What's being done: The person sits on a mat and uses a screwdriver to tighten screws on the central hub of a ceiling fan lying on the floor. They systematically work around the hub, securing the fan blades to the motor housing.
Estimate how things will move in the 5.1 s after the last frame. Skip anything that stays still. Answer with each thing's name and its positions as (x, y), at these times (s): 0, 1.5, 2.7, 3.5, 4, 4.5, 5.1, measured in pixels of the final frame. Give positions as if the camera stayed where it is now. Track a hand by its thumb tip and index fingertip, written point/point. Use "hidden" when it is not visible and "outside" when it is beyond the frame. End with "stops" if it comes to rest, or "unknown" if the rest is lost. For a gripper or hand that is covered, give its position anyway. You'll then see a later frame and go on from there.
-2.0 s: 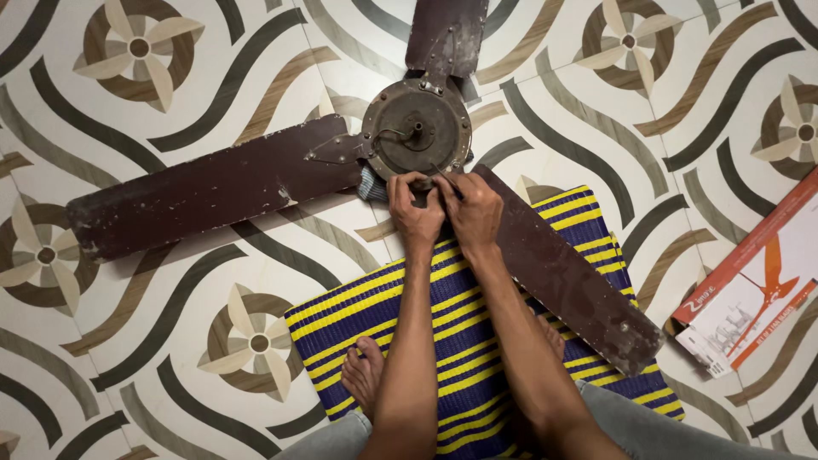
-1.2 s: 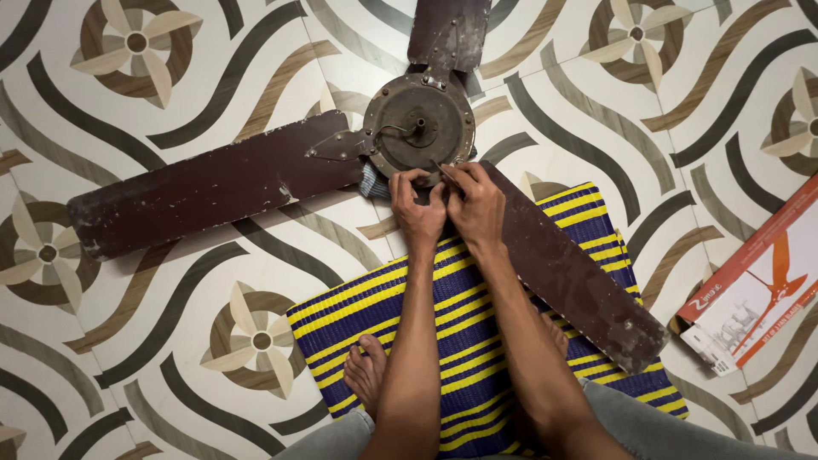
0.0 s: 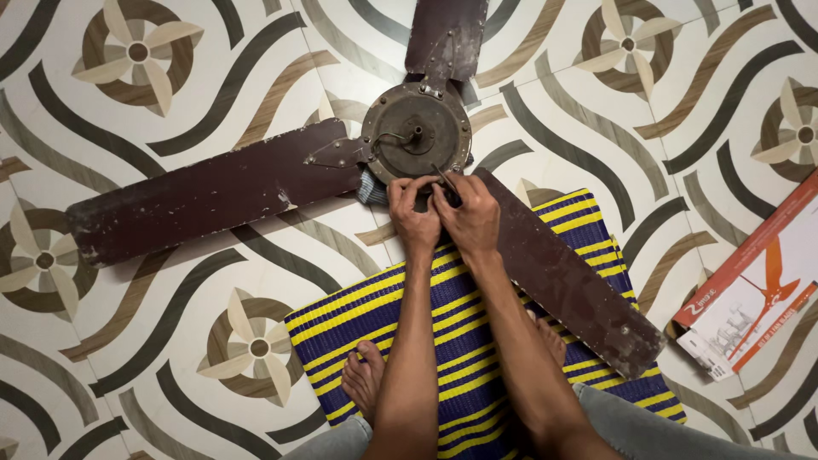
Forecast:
blue-handled screwdriver: (449, 187) (451, 192) (500, 180) (494, 172) (504, 174) (495, 183) (487, 184)
small metal screw: hidden hidden hidden (453, 166) (464, 167) (452, 171) (438, 187)
left hand: (437, 191)/(432, 178) (435, 193)/(430, 178) (446, 187)/(436, 178) (434, 170)/(426, 160) (458, 180)/(457, 167) (448, 183)/(445, 166) (433, 194)/(430, 182)
right hand: (435, 185)/(447, 173) (438, 184)/(444, 174) (477, 162)/(479, 152) (461, 171)/(457, 163) (471, 170)/(465, 164) (462, 181)/(456, 174) (474, 185)/(472, 165)

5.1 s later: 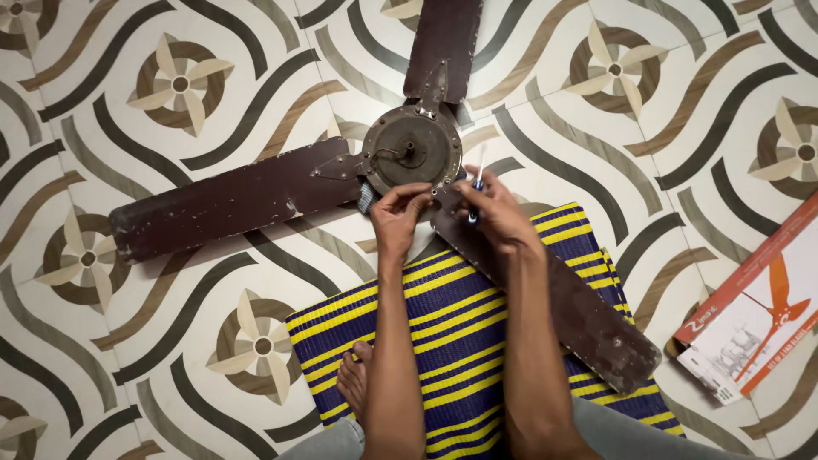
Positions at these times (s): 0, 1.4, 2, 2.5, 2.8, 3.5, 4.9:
blue-handled screwdriver: (477, 187) (487, 177) (484, 170) (480, 168) (463, 170) (469, 166) hidden
small metal screw: (432, 190) (451, 195) (451, 190) (450, 187) (448, 184) (450, 184) hidden
left hand: (428, 197)/(425, 186) (450, 200)/(445, 190) (448, 196)/(444, 187) (447, 194)/(444, 183) (446, 194)/(443, 183) (448, 191)/(445, 178) (416, 200)/(413, 194)
right hand: (463, 187)/(464, 171) (475, 180)/(501, 166) (474, 175)/(498, 158) (470, 171)/(496, 157) (450, 179)/(470, 162) (469, 170)/(477, 153) (441, 244)/(462, 180)

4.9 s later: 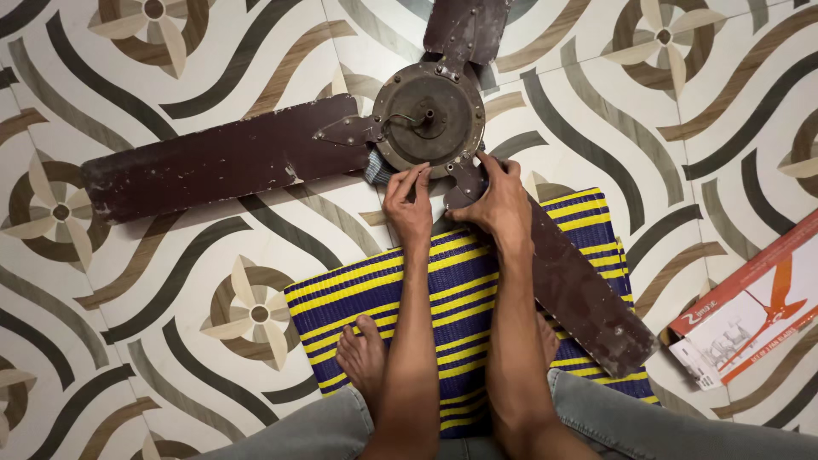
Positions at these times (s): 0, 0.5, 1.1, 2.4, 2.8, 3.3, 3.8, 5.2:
blue-handled screwdriver: hidden hidden hidden (530, 179) (533, 178) (530, 176) (523, 159) (483, 151)
left hand: (429, 172)/(425, 164) (428, 170)/(424, 163) (428, 176)/(418, 160) (443, 177)/(443, 163) (448, 180)/(450, 163) (453, 177)/(452, 162) (448, 179)/(440, 154) (450, 176)/(436, 155)
right hand: (451, 222)/(480, 153) (453, 220)/(482, 152) (449, 221)/(483, 151) (506, 162)/(513, 149) (506, 158)/(517, 146) (504, 156)/(516, 143) (521, 152)/(560, 126) (468, 155)/(499, 143)

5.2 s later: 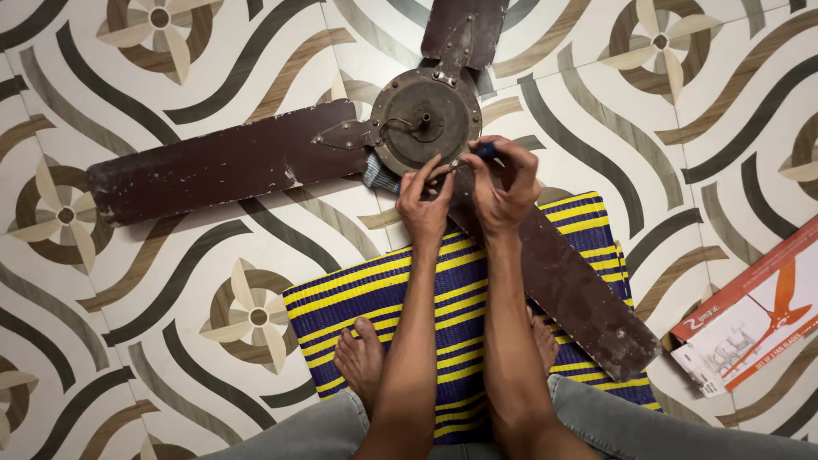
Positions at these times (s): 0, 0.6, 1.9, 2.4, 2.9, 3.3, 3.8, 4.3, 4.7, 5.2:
blue-handled screwdriver: (482, 151) (469, 153) (464, 149) (463, 149) (464, 155) (453, 161) (451, 161) (455, 163) (453, 165) (490, 159)
right hand: (468, 155)/(498, 143) (464, 159)/(484, 154) (466, 158)/(480, 152) (453, 156)/(471, 152) (461, 159)/(479, 153) (453, 159)/(460, 160) (456, 162)/(456, 144) (460, 164)/(463, 157) (466, 168)/(460, 163) (500, 175)/(508, 148)

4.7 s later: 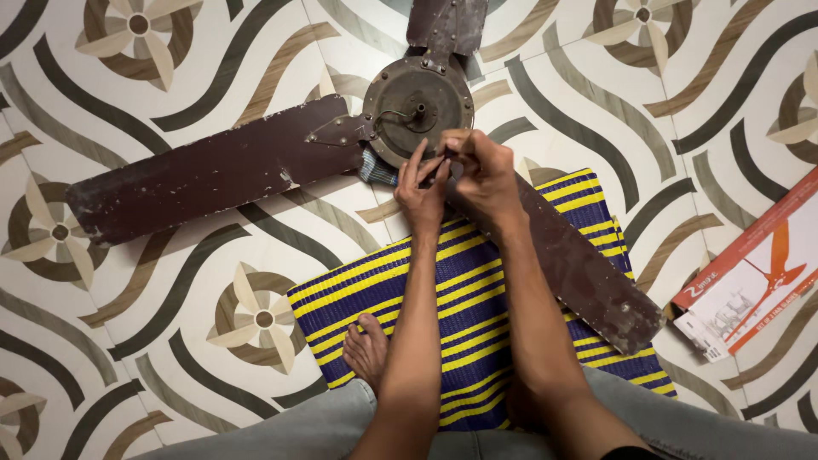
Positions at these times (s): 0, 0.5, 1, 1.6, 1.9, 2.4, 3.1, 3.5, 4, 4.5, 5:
blue-handled screwdriver: (450, 152) (487, 143) (500, 128) (497, 125) (484, 123) (484, 116) (488, 118) (485, 118) (485, 116) (500, 117) (494, 117)
left hand: (448, 163)/(425, 139) (449, 162)/(436, 153) (450, 160)/(439, 150) (438, 155)/(432, 148) (448, 153)/(444, 143) (421, 133)/(421, 125) (436, 145)/(433, 135) (438, 143)/(440, 140) (415, 147)/(415, 138) (421, 156)/(414, 144) (439, 156)/(433, 149)
right hand: (463, 155)/(457, 150) (497, 160)/(505, 131) (507, 137)/(524, 123) (504, 130)/(523, 116) (483, 129)/(495, 118) (476, 120)/(493, 113) (476, 131)/(485, 96) (479, 126)/(479, 93) (492, 132)/(484, 86) (496, 127)/(504, 87) (493, 124)/(499, 92)

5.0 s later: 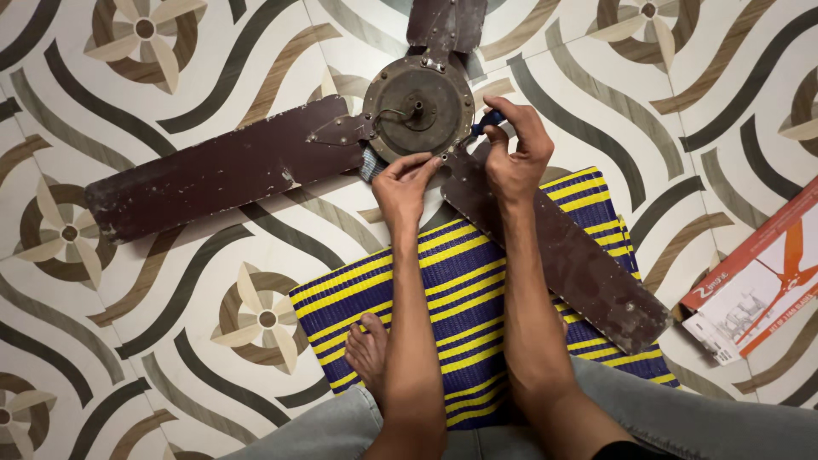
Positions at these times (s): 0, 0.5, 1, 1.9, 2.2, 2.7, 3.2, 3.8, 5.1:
blue-handled screwdriver: (487, 121) (492, 121) (490, 115) (484, 119) (483, 114) (485, 118) (477, 121) (500, 142) (473, 150)
left hand: (437, 161)/(431, 153) (436, 163)/(431, 155) (429, 155)/(430, 150) (457, 153)/(453, 139) (456, 148)/(452, 135) (456, 148)/(453, 134) (456, 148)/(457, 132) (457, 149)/(453, 132) (423, 161)/(419, 146)
right hand: (487, 128)/(491, 97) (490, 126)/(494, 93) (481, 126)/(482, 93) (468, 130)/(483, 90) (473, 132)/(482, 91) (486, 131)/(480, 94) (481, 138)/(463, 101) (484, 135)/(482, 129) (460, 148)/(454, 138)

